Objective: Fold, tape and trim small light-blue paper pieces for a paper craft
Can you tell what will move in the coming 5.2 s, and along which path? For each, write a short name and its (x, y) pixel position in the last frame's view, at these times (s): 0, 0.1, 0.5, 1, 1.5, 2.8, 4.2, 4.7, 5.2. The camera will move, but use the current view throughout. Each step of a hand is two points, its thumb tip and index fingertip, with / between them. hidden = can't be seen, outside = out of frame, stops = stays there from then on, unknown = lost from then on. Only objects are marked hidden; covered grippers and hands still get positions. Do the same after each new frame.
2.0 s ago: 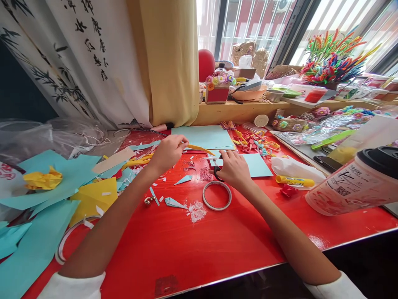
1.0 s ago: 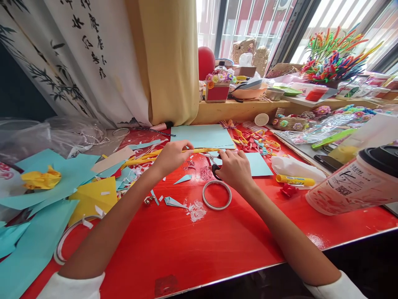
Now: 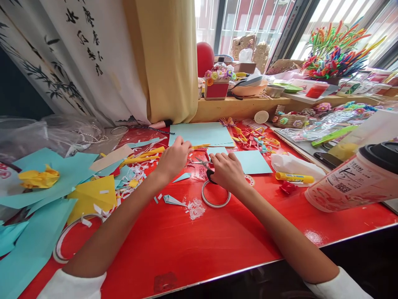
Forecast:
black-handled scissors: (208, 169) (208, 168) (206, 167) (216, 159) (211, 168) (170, 222) stops
folded light-blue paper piece: (173, 201) (173, 201) (173, 201) (173, 201) (176, 205) (168, 198) (168, 198) (170, 198) (176, 190)
left hand: (192, 148)/(193, 148) (192, 147)/(194, 146) (195, 152)/(196, 156) (147, 142)/(142, 140) (176, 205)/(173, 202) (178, 179)/(176, 177) (172, 175)/(174, 181) (168, 196)/(167, 195) (183, 187)/(180, 193)
right hand: (217, 168)/(211, 157) (218, 168)/(211, 155) (213, 167)/(208, 153) (211, 158)/(214, 159) (200, 168)/(203, 162) (182, 200)/(181, 203) (193, 182)/(188, 182) (194, 177)/(191, 174) (185, 190)/(188, 197)

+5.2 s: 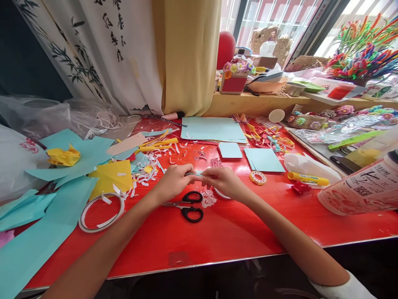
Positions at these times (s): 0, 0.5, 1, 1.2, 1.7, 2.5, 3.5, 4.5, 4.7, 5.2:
thin white tape roll: (226, 188) (226, 188) (220, 167) (222, 155) (208, 170) (198, 168) (225, 163) (233, 171) stops
left hand: (199, 175)/(195, 180) (190, 172)/(187, 175) (185, 166)/(183, 171) (186, 173)/(188, 171) (196, 164)/(201, 157) (199, 166)/(196, 159) (191, 164)/(196, 166) (192, 167)/(189, 170) (192, 171)/(192, 168) (193, 171)/(194, 173)
right hand: (201, 178)/(202, 186) (212, 174)/(210, 169) (222, 176)/(229, 178) (223, 167)/(229, 167) (213, 185)/(220, 186) (208, 169)/(203, 171) (227, 156)/(221, 160) (196, 181)/(192, 177) (194, 182)/(196, 180) (200, 177)/(195, 178)

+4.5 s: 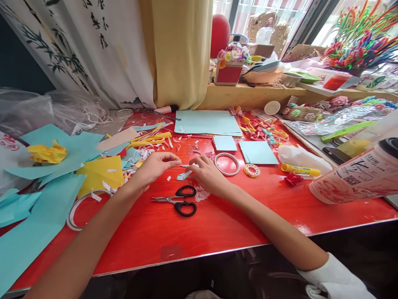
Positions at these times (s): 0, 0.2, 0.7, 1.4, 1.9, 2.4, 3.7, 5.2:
thin white tape roll: (227, 164) (227, 164) (227, 164) (227, 164) (227, 164) (227, 164) (227, 164) (201, 163)
left hand: (185, 161)/(182, 164) (184, 165)/(185, 163) (186, 166)/(187, 167) (186, 163)/(187, 166) stops
right hand: (189, 175)/(186, 171) (187, 177)/(190, 174) (193, 171)/(188, 172) (193, 169)/(188, 170) (192, 165)/(188, 169) (193, 164)/(186, 166) (193, 167)/(191, 168) (197, 166)/(195, 158)

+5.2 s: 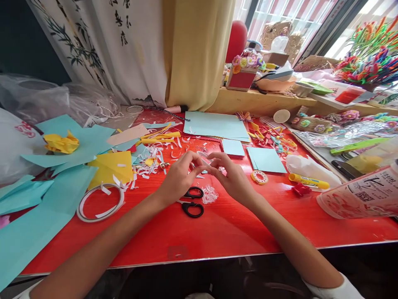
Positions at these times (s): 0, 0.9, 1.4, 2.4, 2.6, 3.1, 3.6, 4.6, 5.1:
thin white tape roll: (211, 165) (215, 165) (231, 159) (237, 158) (241, 184) (245, 180) stops
folded light-blue paper piece: hidden hidden hidden (195, 161) (198, 163) (208, 168) (201, 168) stops
folded light-blue paper piece: (200, 176) (200, 176) (200, 176) (200, 176) (200, 176) (200, 176) (200, 176) (192, 177) (197, 184)
left hand: (204, 165)/(203, 166) (204, 165)/(205, 166) (206, 180)/(218, 181) (190, 165)/(198, 150) (188, 163)/(196, 156) (196, 171)/(211, 160) (185, 153)/(187, 144) (195, 165)/(191, 167) (196, 167)/(196, 169)
right hand: (208, 168)/(206, 159) (210, 167)/(205, 169) (231, 150)/(225, 151) (233, 159)/(228, 140) (226, 173)/(225, 157) (210, 168)/(210, 173) (208, 169)/(207, 176) (198, 179)/(202, 181) (202, 172)/(204, 174)

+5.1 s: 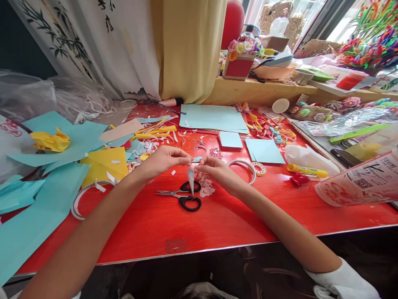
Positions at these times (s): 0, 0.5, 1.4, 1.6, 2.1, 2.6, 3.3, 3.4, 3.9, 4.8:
folded light-blue paper piece: (192, 178) (186, 176) (195, 163) (195, 164) (196, 163) (196, 162) (194, 160) (195, 159) (197, 162) (197, 157)
left hand: (192, 161)/(192, 163) (187, 155)/(185, 156) (189, 160)/(193, 161) (188, 159)/(194, 162) (190, 159)/(194, 161) (191, 159)/(195, 156) (197, 161)/(196, 154) (196, 158)/(195, 153) (200, 162)/(196, 162) (200, 156)/(201, 162)
right hand: (197, 165)/(200, 167) (191, 180)/(196, 183) (195, 170)/(191, 169) (195, 171)/(192, 170) (196, 169)/(193, 168) (197, 170)/(194, 168) (196, 171)/(197, 172) (198, 167)/(198, 171) (202, 161)/(201, 165) (202, 161)/(197, 163)

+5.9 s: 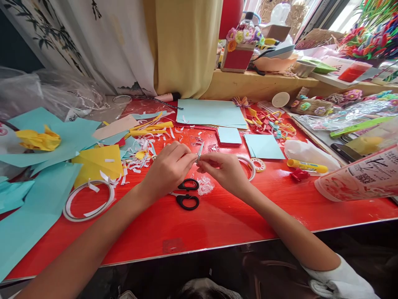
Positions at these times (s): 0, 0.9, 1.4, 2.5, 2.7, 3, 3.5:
right hand: (202, 164)/(198, 167) (203, 163)/(198, 167) (205, 156)/(196, 155) (203, 162)/(196, 167) stops

